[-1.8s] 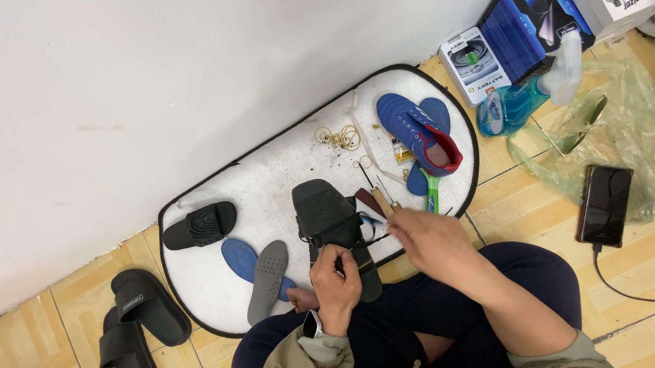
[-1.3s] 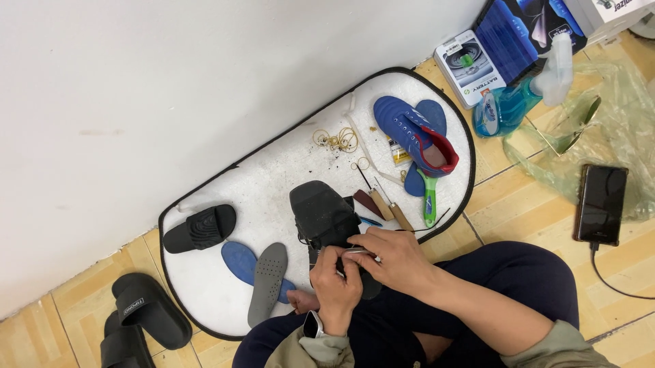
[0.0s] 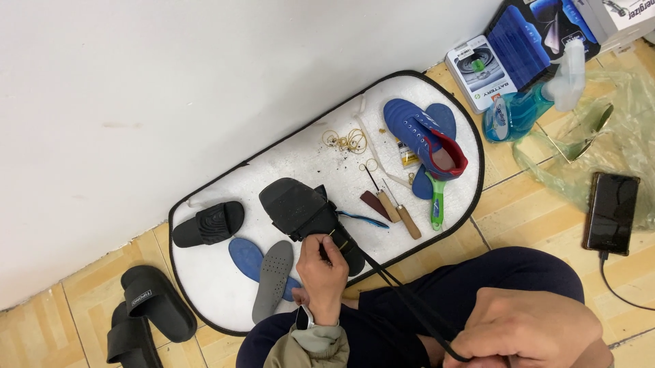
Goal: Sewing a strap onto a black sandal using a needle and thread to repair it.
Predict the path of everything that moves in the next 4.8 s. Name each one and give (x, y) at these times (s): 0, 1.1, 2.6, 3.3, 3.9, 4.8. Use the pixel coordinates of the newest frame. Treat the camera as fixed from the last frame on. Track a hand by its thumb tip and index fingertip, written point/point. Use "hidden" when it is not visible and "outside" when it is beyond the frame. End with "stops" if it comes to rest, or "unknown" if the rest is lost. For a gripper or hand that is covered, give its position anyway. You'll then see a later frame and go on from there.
black square-toed sandal: (311, 223) (305, 228) (333, 232) (333, 232) (329, 232) (337, 234)
metal tweezers: hidden hidden (375, 249) (376, 242) (381, 241) (374, 234)
thin black strap: (401, 293) (394, 273) (375, 263) (386, 273) (385, 268) (386, 268)
left hand: (328, 242)/(330, 241) (326, 250)/(327, 246) (353, 249)/(323, 245) (353, 253)/(327, 244) (358, 250)/(335, 248) (365, 255)/(343, 250)
right hand: outside (427, 223)/(418, 218) (363, 258)/(373, 261) (362, 250)/(367, 250) (371, 251)/(374, 252) (386, 243)/(361, 239)

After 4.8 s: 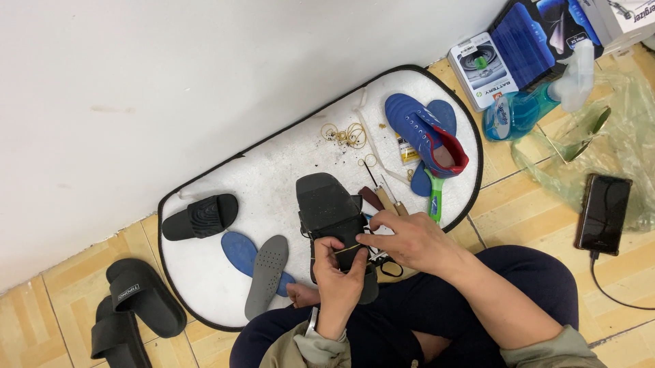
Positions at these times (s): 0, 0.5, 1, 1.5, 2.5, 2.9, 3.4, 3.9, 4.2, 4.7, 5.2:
metal tweezers: (375, 231) (377, 231) (381, 232) (385, 225) (374, 232) (374, 230) (381, 223) (376, 243) (374, 245) (369, 239) (364, 245)
thin black strap: (387, 266) (388, 267) (388, 266) (390, 266) (387, 272) (386, 267) (388, 265) (389, 264) (389, 264) (383, 262) (365, 258)
left hand: (364, 253)/(343, 247) (365, 254)/(349, 246) (368, 254)/(356, 245) (361, 253)/(358, 239) (353, 249)/(354, 249) (365, 256)/(351, 253) (363, 257)/(352, 259) (363, 260)/(351, 258) (362, 259)/(352, 259) (356, 257)/(353, 255) (352, 253)/(346, 258)
right hand: (387, 241)/(362, 237) (372, 247)/(367, 244) (367, 245)/(372, 245) (367, 243)/(364, 236) (364, 245)/(364, 239) (362, 244)/(358, 239) (368, 249)/(368, 240) (386, 244)/(388, 243) (386, 247)/(385, 244) (381, 245)/(379, 242) (367, 249)/(363, 242)

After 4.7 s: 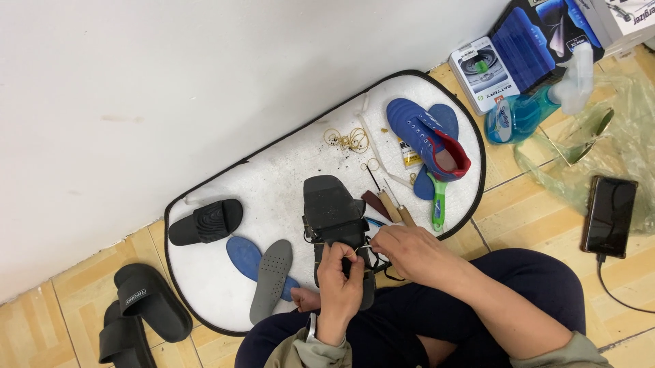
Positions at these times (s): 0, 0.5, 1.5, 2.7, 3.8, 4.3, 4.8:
metal tweezers: (370, 245) (365, 251) (370, 251) (372, 254) (383, 239) (376, 249) (370, 248)
thin black strap: (385, 268) (366, 264) (370, 258) (372, 259) (391, 268) (387, 268) (384, 268)
right hand: (383, 251)/(381, 248) (369, 255)/(364, 248) (379, 252)/(386, 253) (381, 254)/(381, 254) (392, 242)/(389, 235) (383, 252)/(382, 248) (379, 250)/(377, 250)

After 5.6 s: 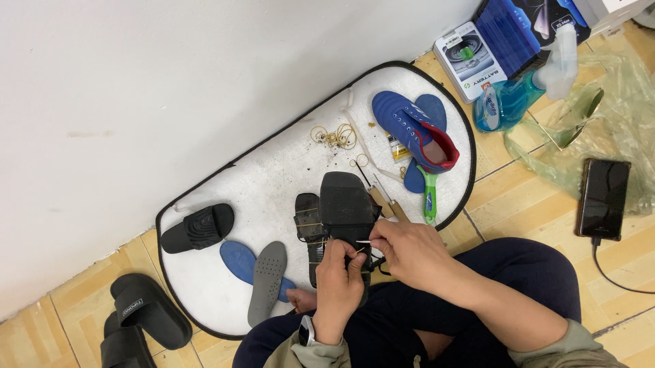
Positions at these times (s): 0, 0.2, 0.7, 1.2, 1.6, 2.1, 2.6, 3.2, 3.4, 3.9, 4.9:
metal tweezers: (369, 242) (367, 243) (379, 254) (371, 243) (373, 237) (367, 239) (367, 229) (367, 233) (367, 236) (365, 242) (370, 242)
right hand: (379, 243)/(380, 242) (376, 243)/(376, 243) (388, 253)/(391, 254) (377, 247)/(381, 241) (385, 244)/(373, 236) (377, 246)/(366, 238) (377, 234)/(366, 224) (373, 236)/(375, 229) (374, 239)/(375, 232) (381, 244)/(371, 240) (374, 247)/(380, 241)

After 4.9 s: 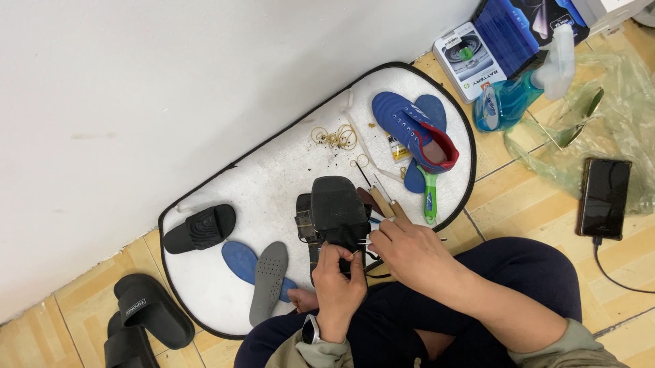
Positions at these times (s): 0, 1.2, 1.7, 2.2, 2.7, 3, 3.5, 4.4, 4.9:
metal tweezers: (369, 242) (368, 241) (403, 205) (429, 170) (373, 235) (375, 232) (379, 225) (421, 191) (400, 200)
thin black strap: (375, 266) (359, 234) (385, 200) (411, 177) (364, 226) (364, 222) (368, 206) (392, 192) (387, 203)
right hand: (374, 247)/(380, 242) (375, 245)/(378, 242) (404, 201)/(408, 195) (435, 175)/(440, 171) (392, 241)/(381, 233) (385, 243)/(372, 227) (387, 229)/(378, 220) (422, 196)/(423, 185) (381, 211)/(379, 207)

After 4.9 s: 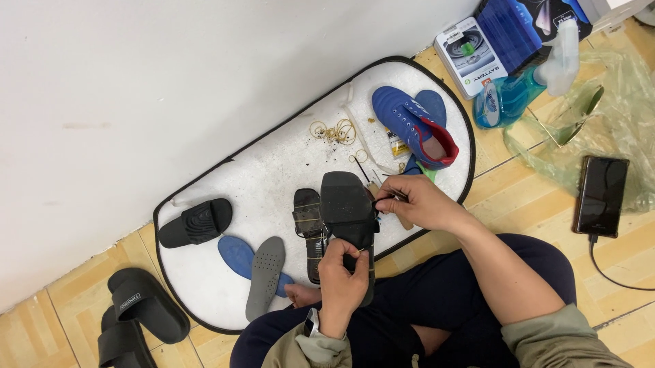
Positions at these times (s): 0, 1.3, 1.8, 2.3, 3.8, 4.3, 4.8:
black square-toed sandal: (347, 227) (332, 229) stops
metal tweezers: (399, 196) (383, 283) (381, 287) (384, 234) (369, 232) (375, 233) (370, 224)
thin black strap: (387, 199) (398, 221) (393, 223) (378, 242) (370, 246) stops
left hand: (363, 256)/(356, 257) (344, 256)/(345, 249) (354, 255)/(345, 251) (354, 254)/(347, 253) (350, 251)/(344, 256) stops
right hand: (381, 208)/(378, 203) (391, 285)/(394, 281) (391, 287)/(396, 286) (373, 242)/(369, 237) (379, 238)/(365, 225) (368, 243)/(367, 226) (358, 240)/(363, 238)

